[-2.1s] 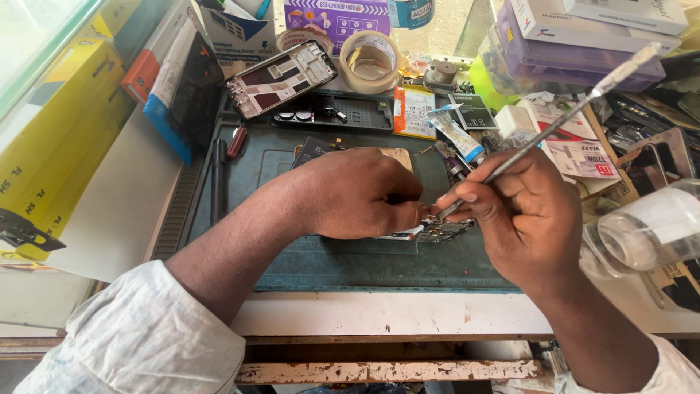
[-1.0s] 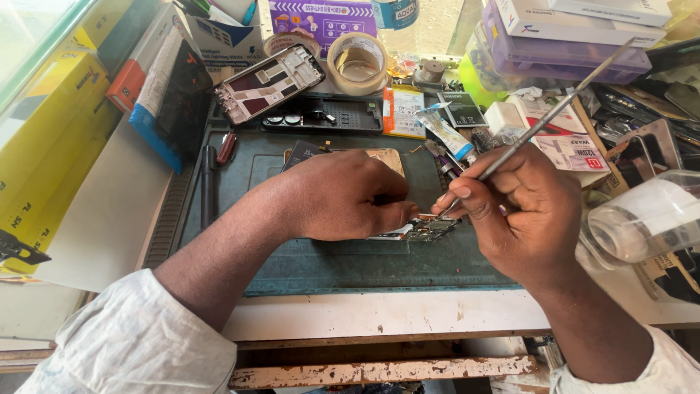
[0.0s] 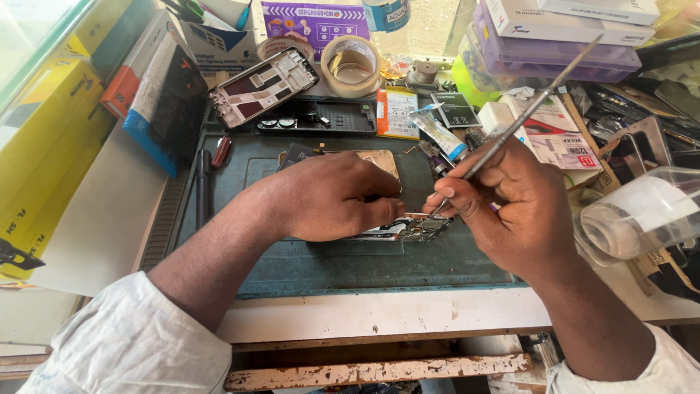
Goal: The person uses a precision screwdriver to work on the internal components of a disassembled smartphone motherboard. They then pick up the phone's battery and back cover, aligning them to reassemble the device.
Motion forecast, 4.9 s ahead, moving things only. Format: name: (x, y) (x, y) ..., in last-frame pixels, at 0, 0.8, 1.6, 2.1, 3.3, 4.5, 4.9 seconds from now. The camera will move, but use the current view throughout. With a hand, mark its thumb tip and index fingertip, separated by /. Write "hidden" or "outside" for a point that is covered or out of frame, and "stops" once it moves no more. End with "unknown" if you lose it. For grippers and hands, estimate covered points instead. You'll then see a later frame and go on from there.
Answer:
long metal pry tool: (514, 127) (526, 152) (522, 147) (521, 160) (524, 140) (529, 131) (522, 129)
left hand: (402, 206)/(392, 212) (395, 210)/(391, 212) (388, 208)/(382, 217) (392, 212)/(371, 220) (395, 212)/(368, 218) (405, 213)/(377, 222) (402, 214)/(385, 220)
right hand: (449, 184)/(454, 176) (439, 198)/(448, 182) (438, 194)/(447, 180) (429, 201)/(443, 188) (443, 185)/(456, 173) stops

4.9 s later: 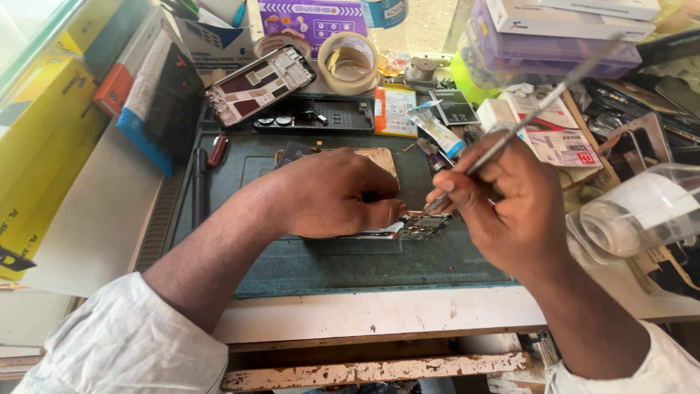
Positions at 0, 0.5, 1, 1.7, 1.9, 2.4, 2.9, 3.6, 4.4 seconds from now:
long metal pry tool: (523, 124) (530, 129) (531, 127) (527, 134) (522, 126) (523, 123) (514, 123) (524, 130) (531, 142)
left hand: (401, 210)/(384, 217) (403, 207)/(383, 214) (403, 209)/(378, 218) (401, 208)/(375, 216) (400, 210)/(374, 216) (403, 211)/(377, 217) (398, 211)/(366, 219) (404, 210)/(385, 213) (397, 207)/(377, 215)
right hand: (446, 178)/(457, 170) (445, 187)/(459, 177) (447, 181)/(462, 171) (439, 189)/(457, 178) (442, 186)/(455, 176) (445, 180)/(460, 170) (444, 181)/(457, 170) (440, 185)/(454, 171) (437, 192)/(455, 181)

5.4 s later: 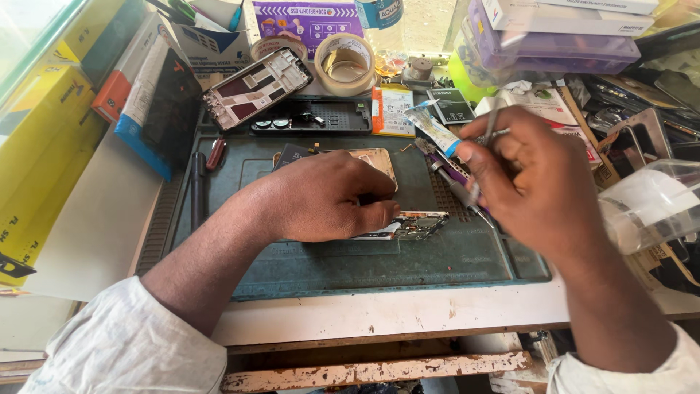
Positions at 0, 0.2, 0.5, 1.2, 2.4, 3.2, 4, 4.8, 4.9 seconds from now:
long metal pry tool: (485, 148) (456, 180) (439, 196) (443, 202) stops
left hand: (393, 210)/(377, 215) (392, 211)/(382, 210) (388, 204)/(372, 213) (387, 202)/(382, 201) (382, 199)/(364, 205) (390, 200)/(368, 206) (390, 199)/(370, 207) stops
right hand: (466, 156)/(470, 145) (449, 197)/(458, 183) (451, 218)/(456, 192) outside outside outside outside outside outside

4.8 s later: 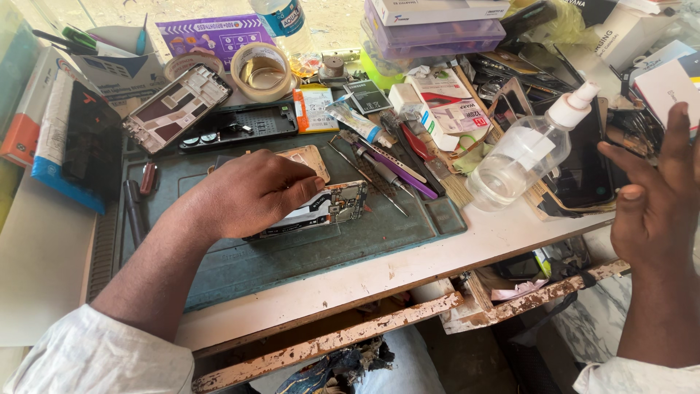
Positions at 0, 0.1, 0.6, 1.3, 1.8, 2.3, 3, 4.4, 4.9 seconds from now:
long metal pry tool: (367, 180) (367, 180) (367, 180) (367, 180) (367, 180) (367, 180) (367, 180) (372, 167) (358, 123)
left hand: (323, 183)/(310, 196) (322, 183)/(312, 194) (323, 183)/(306, 198) (322, 183)/(306, 198) (323, 184)/(307, 196) (322, 185)/(306, 200) (322, 184)/(308, 198) (322, 182)/(296, 206) (320, 186)/(297, 209)
right hand: (625, 187)/(604, 150) (620, 182)/(599, 145) (598, 153)/(581, 145) (603, 154)/(586, 138) (613, 155)/(595, 132) (628, 177)/(599, 168) (620, 197)/(588, 185) (383, 183)/(387, 177) (373, 141)/(355, 111)

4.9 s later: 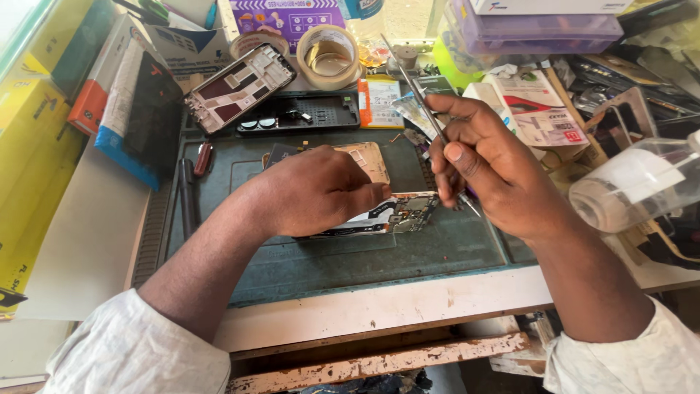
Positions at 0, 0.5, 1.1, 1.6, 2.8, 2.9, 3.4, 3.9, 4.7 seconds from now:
long metal pry tool: (433, 125) (542, 121) (518, 127) (516, 132) (527, 120) (519, 125) (513, 130) (514, 134) (529, 120)
left hand: (384, 191)/(353, 212) (385, 186)/(361, 204) (387, 190)/(355, 215) (388, 189)/(351, 213) (386, 192)/(359, 212) (384, 192)/(364, 210) (388, 191)/(371, 204) (391, 189)/(365, 211) (390, 192)/(353, 216)
right hand: (450, 147)/(432, 110) (472, 134)/(481, 126) (447, 163)/(451, 153) (440, 165)/(447, 156) (453, 158)/(457, 148) (445, 161)/(452, 151) (438, 166)/(447, 158) (435, 170)/(443, 160) (448, 159)/(455, 152)

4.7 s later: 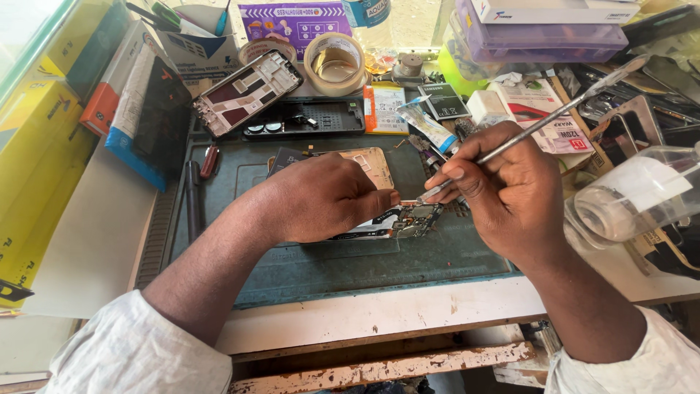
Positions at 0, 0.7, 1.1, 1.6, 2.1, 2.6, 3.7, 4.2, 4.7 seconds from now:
long metal pry tool: (534, 128) (534, 130) (524, 142) (519, 149) (522, 147) (521, 161) (518, 167) (519, 166) (531, 146)
left hand: (394, 198)/(357, 221) (392, 197)/(368, 212) (393, 196)/(373, 210) (389, 194)/(359, 217) (388, 195)/(363, 215) (385, 194)/(361, 213) (386, 193)/(367, 204) (384, 193)/(364, 210) (391, 200)/(364, 219)
right hand: (453, 166)/(459, 159) (447, 171)/(458, 161) (444, 179)/(451, 168) (438, 182)/(445, 172) (438, 179)/(447, 170) (431, 187)/(441, 177) (425, 192)/(434, 180) (422, 192)/(432, 183) (444, 178)/(451, 167)

